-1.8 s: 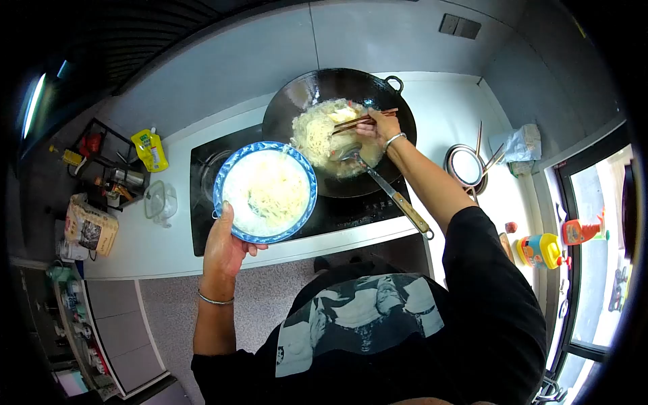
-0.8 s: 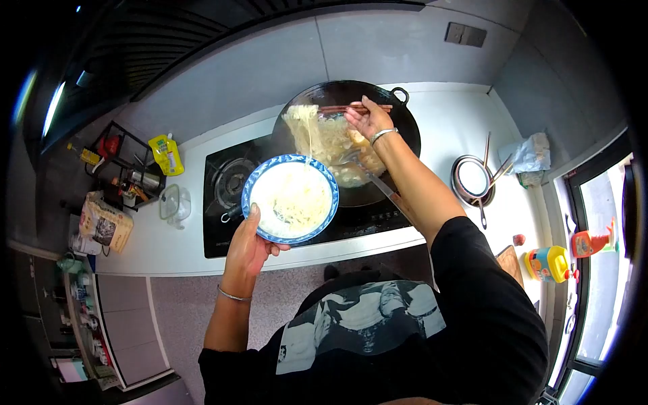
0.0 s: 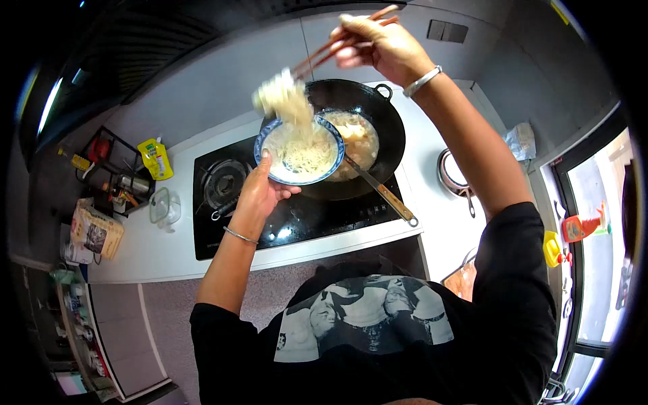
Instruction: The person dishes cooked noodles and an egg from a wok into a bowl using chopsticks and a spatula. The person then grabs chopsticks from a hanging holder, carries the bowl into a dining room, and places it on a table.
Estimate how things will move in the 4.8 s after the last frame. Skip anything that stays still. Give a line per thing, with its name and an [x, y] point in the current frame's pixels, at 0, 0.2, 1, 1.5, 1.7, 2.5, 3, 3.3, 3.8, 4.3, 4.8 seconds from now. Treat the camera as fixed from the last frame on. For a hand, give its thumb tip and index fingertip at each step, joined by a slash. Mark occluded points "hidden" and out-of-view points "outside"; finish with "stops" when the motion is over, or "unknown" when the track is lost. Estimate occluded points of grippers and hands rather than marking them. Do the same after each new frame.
blue and white patterned bowl: [300, 150] [296, 157] [279, 189] [283, 186] [285, 183] [292, 160] [291, 156] [287, 163] [291, 162] [293, 158] [289, 156]
pair of brown wooden chopsticks: [339, 45] [356, 63] [345, 121] [338, 112] [336, 105] [344, 40] [313, 8] [362, 61] [356, 121] [329, 135] [385, 131]
pale cooked noodles: [288, 105] [300, 158] [309, 138] [300, 129] [302, 121] [296, 78] [256, 77] [289, 163] [293, 164] [295, 161] [291, 158]
left hand: [264, 150]/[286, 160] [261, 158]/[283, 166] [243, 195]/[265, 196] [247, 192]/[268, 194] [249, 188]/[271, 190] [259, 161]/[278, 167] [257, 159]/[278, 164] [251, 165]/[274, 169] [255, 163]/[278, 166] [256, 160]/[280, 165] [252, 161]/[275, 164]
right hand: [345, 20]/[335, 37] [371, 29]/[364, 43] [352, 109]/[347, 116] [345, 104]/[340, 109] [349, 95]/[343, 100] [368, 28]/[356, 35] outside [364, 46]/[360, 56] [384, 114]/[372, 118] [336, 133]/[331, 129] [388, 129]/[386, 121]

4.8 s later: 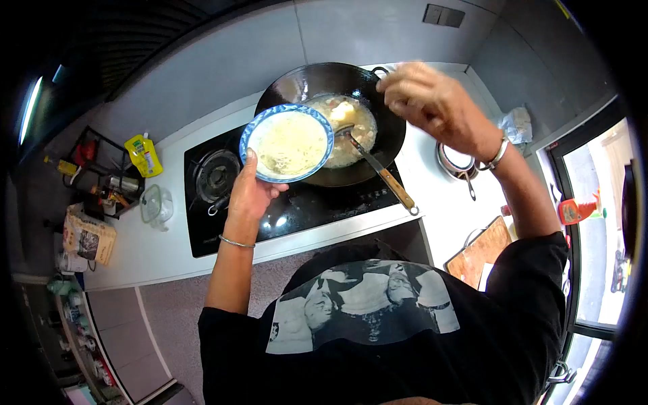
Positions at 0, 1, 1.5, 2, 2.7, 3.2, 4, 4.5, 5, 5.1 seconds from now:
blue and white patterned bowl: [287, 143] [279, 164] [281, 166] [287, 164] [301, 149] [297, 154] [288, 163] stops
pair of brown wooden chopsticks: [392, 113] [454, 113] [415, 156] [437, 149] [447, 149] [449, 127] [445, 177] [456, 152] [443, 140] [447, 135]
metal spatula with wooden handle: [376, 165] [411, 90] [391, 118] [405, 102] [391, 98] [417, 92] [408, 138] [408, 100] [388, 82] [395, 78]
fried egg: [344, 111] [344, 111] [341, 118] [343, 102] [300, 145] [302, 154] [290, 164] [297, 166] [303, 160] [303, 160]
pale cooked noodles: [290, 145] [283, 166] [286, 167] [290, 166] [297, 164] [287, 164] [278, 173] stops
left hand: [247, 150]/[271, 152] [241, 175]/[264, 171] [244, 175]/[268, 174] [248, 170]/[272, 169] [265, 151]/[286, 156] [259, 160]/[279, 161] [247, 170]/[270, 170] [248, 173]/[269, 171] [249, 167]/[276, 169] [249, 168]/[275, 169]
right hand: [398, 109]/[395, 101] [438, 74]/[437, 78] [428, 107]/[421, 109] [454, 90]/[445, 93] [455, 73]/[439, 78] [440, 83]/[437, 84] [457, 124]/[447, 128] [469, 81]/[455, 86] [458, 61]/[439, 63] [461, 62]/[445, 64]

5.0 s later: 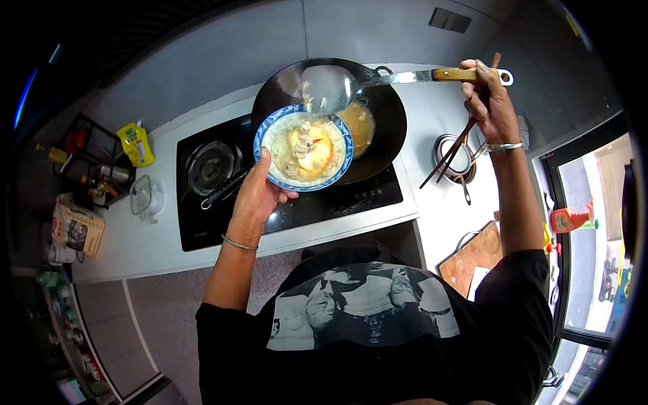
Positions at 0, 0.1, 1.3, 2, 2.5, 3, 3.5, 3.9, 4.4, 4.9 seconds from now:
pair of brown wooden chopsticks: [462, 137] [463, 133] [431, 128] [452, 132] [464, 130] [475, 126] [435, 177] [457, 177] [469, 182] [477, 165]
metal spatula with wooden handle: [407, 77] [412, 75] [399, 93] [402, 77] [417, 72] [429, 115] [399, 141] [417, 138] [424, 146] [434, 108]
fried egg: [311, 148] [311, 148] [305, 158] [310, 155] [308, 151] [298, 150] [294, 153] [297, 156] [301, 157] [305, 157]
right hand: [482, 65]/[463, 65] [482, 67]/[466, 66] [440, 86]/[434, 88] [469, 62]/[452, 69] [484, 61]/[464, 62] [450, 67]/[448, 87] [441, 131]/[430, 135] [464, 129]/[452, 133] [474, 132]/[461, 139] [491, 102]/[475, 104]

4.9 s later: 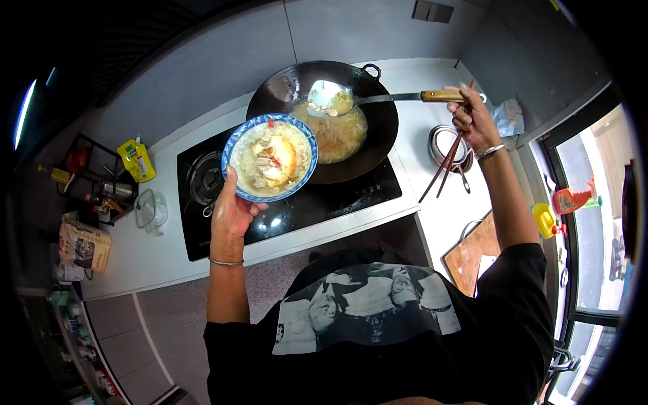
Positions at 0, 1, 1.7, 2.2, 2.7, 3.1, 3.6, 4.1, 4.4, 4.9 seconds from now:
pair of brown wooden chopsticks: [452, 155] [432, 124] [432, 156] [428, 143] [431, 119] [405, 136] [422, 135] [424, 130] [421, 112] [404, 142]
metal spatula with wooden handle: [399, 97] [396, 92] [392, 106] [359, 85] [389, 84] [373, 104] [378, 85] [351, 79] [376, 73] [374, 108]
right hand: [463, 84]/[445, 88] [422, 81]/[421, 87] [449, 100]/[437, 103] [438, 56]/[417, 64] [425, 67]/[419, 72] [417, 90]/[409, 95] [439, 69]/[425, 75] [435, 48]/[412, 54] [420, 53]/[412, 59] [420, 94]/[412, 99]

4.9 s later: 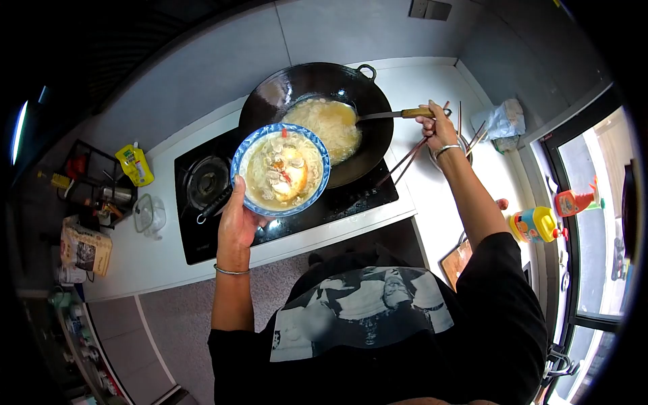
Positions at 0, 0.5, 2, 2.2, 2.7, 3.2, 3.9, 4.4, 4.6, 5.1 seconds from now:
pair of brown wooden chopsticks: [415, 150] [430, 148] [430, 135] [420, 151] [432, 152] [427, 152] [423, 144] [427, 147] [439, 146] [442, 158]
metal spatula with wooden handle: [385, 115] [393, 102] [392, 102] [390, 116] [389, 104] [376, 104] [391, 109] [398, 104] [395, 95] [376, 103]
right hand: [431, 101]/[423, 107] [448, 90]/[436, 96] [429, 89]/[425, 94] [436, 102]/[426, 107] [450, 89]/[435, 96] [445, 74]/[424, 88] [427, 97]/[420, 103] [454, 93]/[439, 100] [461, 78]/[443, 87] [454, 68]/[430, 81]

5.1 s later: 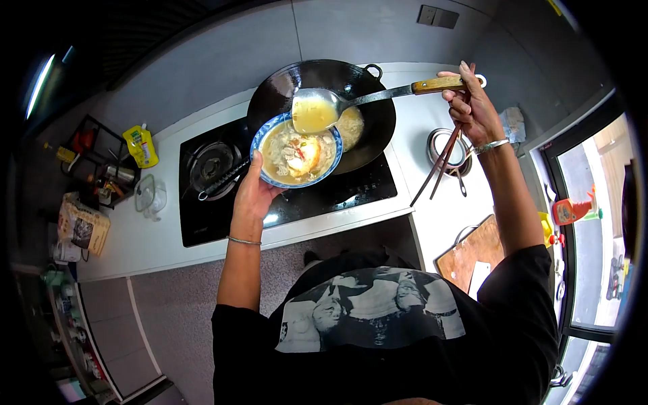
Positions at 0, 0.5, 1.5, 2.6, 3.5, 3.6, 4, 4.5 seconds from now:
blue and white patterned bowl: [296, 150] [295, 147] [293, 148] [293, 144] [286, 138] [285, 138] stops
pair of brown wooden chopsticks: [451, 144] [429, 138] [395, 117] [409, 146] [380, 109] [376, 112] [365, 108] [359, 100]
metal spatula with wooden handle: [392, 93] [386, 110] [390, 163] stops
fried egg: [302, 154] [300, 151] [296, 151] [297, 146] [288, 139] [287, 140] stops
pale cooked noodles: [286, 160] [285, 157] [282, 158] [283, 154] [276, 148] stops
left hand: [254, 152]/[273, 150] [254, 151]/[271, 147] [246, 153]/[264, 145] [250, 146]/[269, 142] [245, 144]/[262, 140] [245, 144]/[261, 142] [243, 146]/[257, 144] [241, 149]/[258, 146]
right hand: [463, 65]/[442, 75] [415, 138]/[409, 127] [418, 95]/[404, 109] [412, 168]/[415, 149] [387, 92]/[385, 99] [378, 101]/[375, 105] [369, 95]/[367, 101] [364, 92]/[359, 97]

